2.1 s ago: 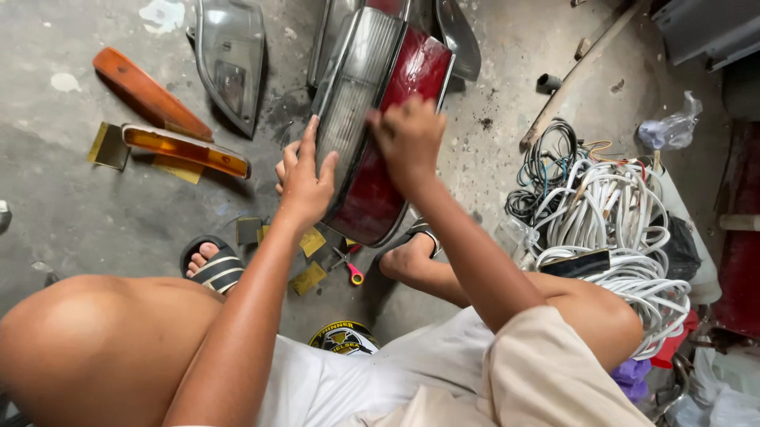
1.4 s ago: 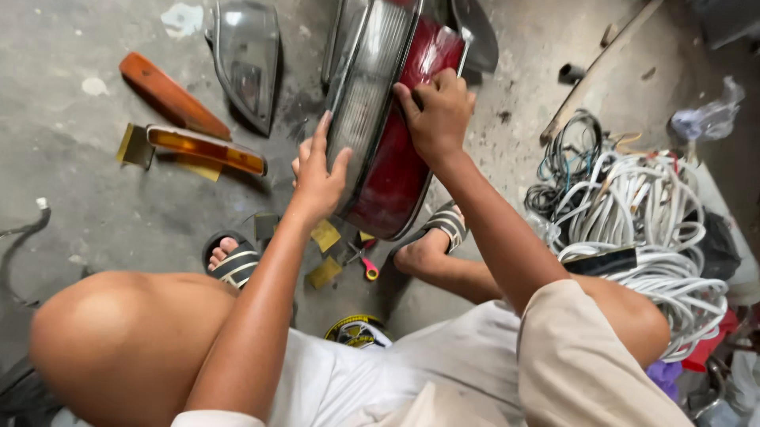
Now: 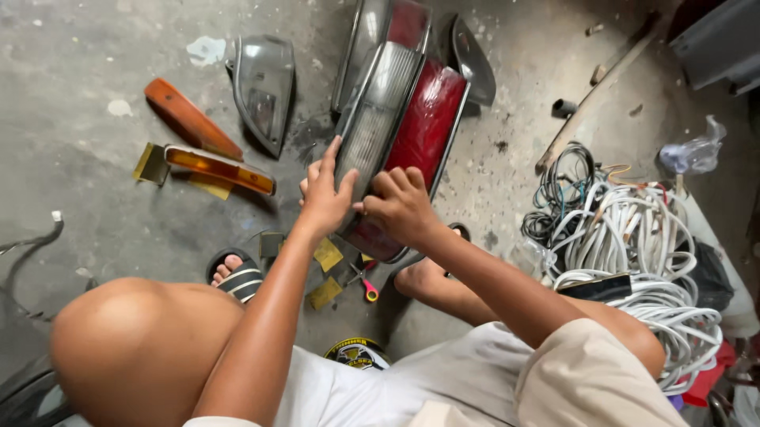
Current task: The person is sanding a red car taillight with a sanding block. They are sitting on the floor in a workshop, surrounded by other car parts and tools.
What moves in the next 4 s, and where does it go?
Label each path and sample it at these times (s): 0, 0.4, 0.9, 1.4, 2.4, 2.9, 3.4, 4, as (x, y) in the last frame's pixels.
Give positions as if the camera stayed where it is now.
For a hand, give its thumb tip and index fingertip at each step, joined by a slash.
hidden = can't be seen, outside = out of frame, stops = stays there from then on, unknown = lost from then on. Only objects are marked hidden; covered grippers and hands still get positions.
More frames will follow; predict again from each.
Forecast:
right hand: (351, 205)/(375, 209) (381, 148)/(402, 161) (353, 200)/(375, 208) (381, 146)/(400, 160) (397, 130)/(416, 146) (396, 127)/(409, 139) (360, 207)/(385, 215) (371, 170)/(394, 179)

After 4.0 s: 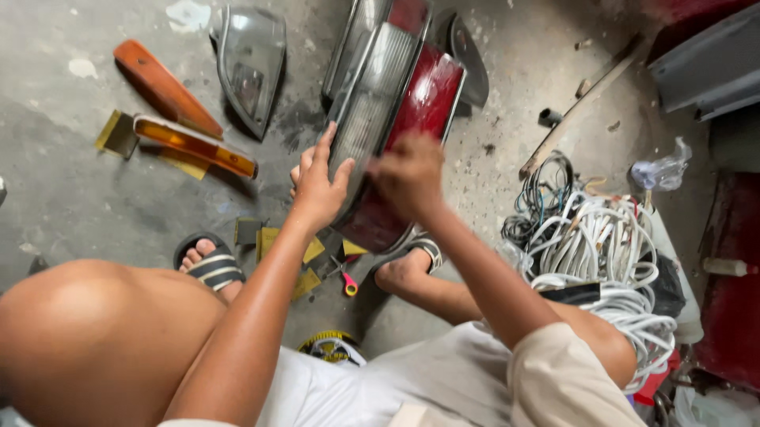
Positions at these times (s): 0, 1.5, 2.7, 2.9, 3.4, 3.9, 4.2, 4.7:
red and clear car taillight: (392, 134) (396, 130) (375, 130) (379, 127) (372, 131) (377, 124) (380, 121) (382, 118)
small dark sanding block: hidden hidden (400, 163) (393, 199) (390, 191) (392, 179) (396, 184) (404, 170)
left hand: (348, 162)/(334, 126) (399, 213)/(379, 188) (418, 200)/(428, 167) (417, 246)/(418, 202) (415, 235)/(416, 190) (419, 227)/(421, 182) (424, 233)/(424, 186) (436, 223)/(427, 172)
right hand: (366, 160)/(389, 172) (412, 220)/(398, 231) (429, 173)/(397, 181) (433, 159)/(397, 165) (419, 170)/(394, 182) (423, 151)/(408, 153) (428, 152)/(411, 158) (430, 153)/(413, 161)

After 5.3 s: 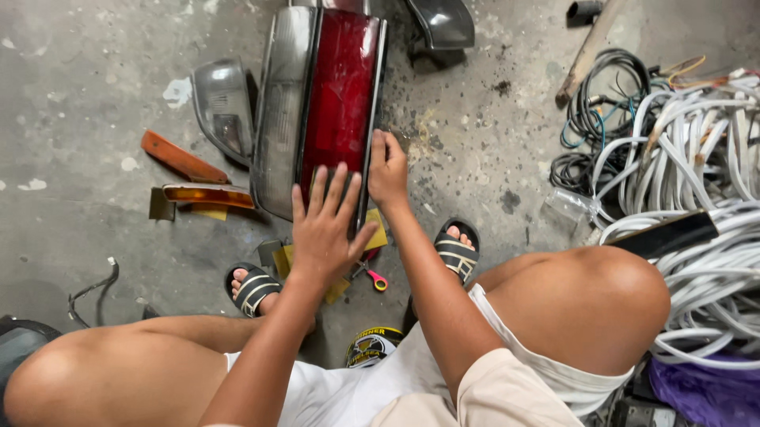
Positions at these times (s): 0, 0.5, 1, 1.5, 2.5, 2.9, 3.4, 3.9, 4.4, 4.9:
small dark sanding block: (331, 185) (335, 164) (334, 176) (336, 197) (341, 170) (336, 174) (339, 162) (339, 159) (340, 178) (336, 171)
left hand: (380, 224)/(360, 175) (384, 197)/(362, 152) (384, 219)/(362, 170) (380, 233)/(362, 188) (382, 209)/(363, 161) (384, 224)/(364, 169) (393, 220)/(366, 156) (365, 191)/(364, 150) (361, 177)/(358, 160) (362, 172)/(362, 155)

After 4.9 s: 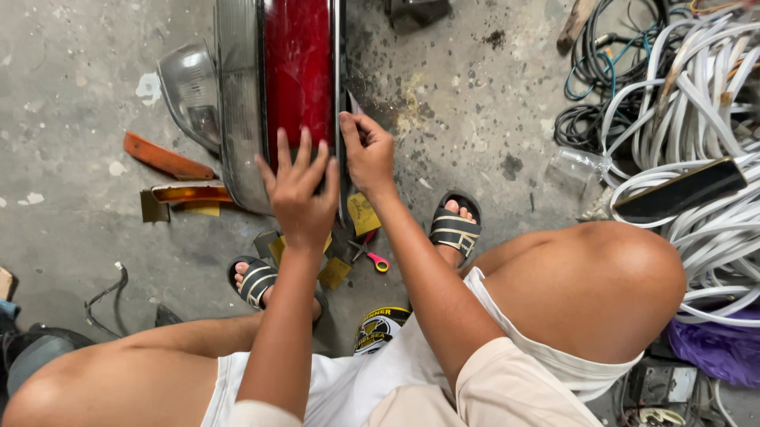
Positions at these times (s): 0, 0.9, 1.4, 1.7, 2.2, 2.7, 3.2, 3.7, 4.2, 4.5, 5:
small dark sanding block: (303, 161) (309, 171) (305, 132) (306, 165) (305, 130) (304, 143) (306, 168) (311, 166) (307, 131) (307, 155) (311, 130)
left hand: (331, 159)/(328, 141) (335, 168)/(332, 152) (338, 126)/(335, 111) (338, 164)/(335, 150) (334, 126)/(332, 112) (336, 142)/(332, 124) (329, 167)/(328, 149) (339, 156)/(338, 140) (333, 129)/(333, 112) (338, 151)/(337, 137) (331, 122)/(320, 95)

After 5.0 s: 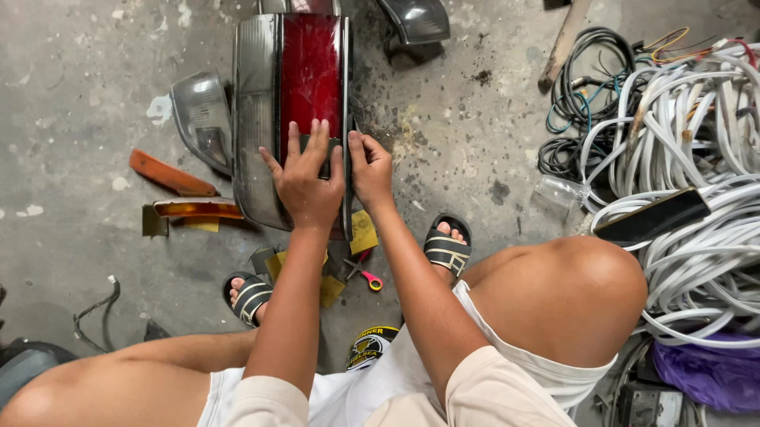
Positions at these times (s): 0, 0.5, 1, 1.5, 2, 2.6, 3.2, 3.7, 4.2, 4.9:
small dark sanding block: (318, 152) (317, 179) (321, 191) (314, 161) (313, 146) (317, 179) (322, 117) (325, 114) (326, 99) (328, 95)
left hand: (336, 146)/(328, 121) (342, 176)/(331, 150) (341, 187)/(328, 161) (339, 159)/(328, 133) (339, 143)/(330, 116) (338, 177)/(330, 150) (338, 110)/(329, 83) (338, 109)/(330, 79) (341, 97)/(330, 66) (343, 93)/(332, 59)

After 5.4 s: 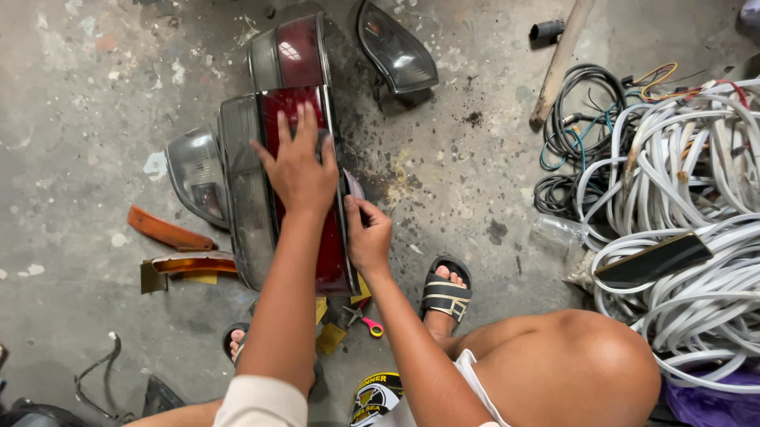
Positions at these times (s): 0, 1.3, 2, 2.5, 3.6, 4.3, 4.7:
red and clear car taillight: (285, 190) (272, 212) (280, 200) (282, 204) (284, 199) (275, 199) (275, 198)
small dark sanding block: (312, 142) (312, 300) (314, 225) (313, 183) (308, 180) (305, 162) (302, 151)
left hand: (326, 136)/(310, 104) (290, 285)/(299, 276) (278, 242)/(237, 211) (279, 242)/(239, 212) (281, 236)/(240, 212) (288, 240)/(264, 213) (285, 240)/(266, 212)
right hand: (348, 197)/(340, 202) (300, 316)/(306, 285) (305, 253)/(290, 227) (306, 198)/(289, 178) (300, 199)/(285, 179) (299, 187)/(286, 165) (296, 173)/(282, 153)

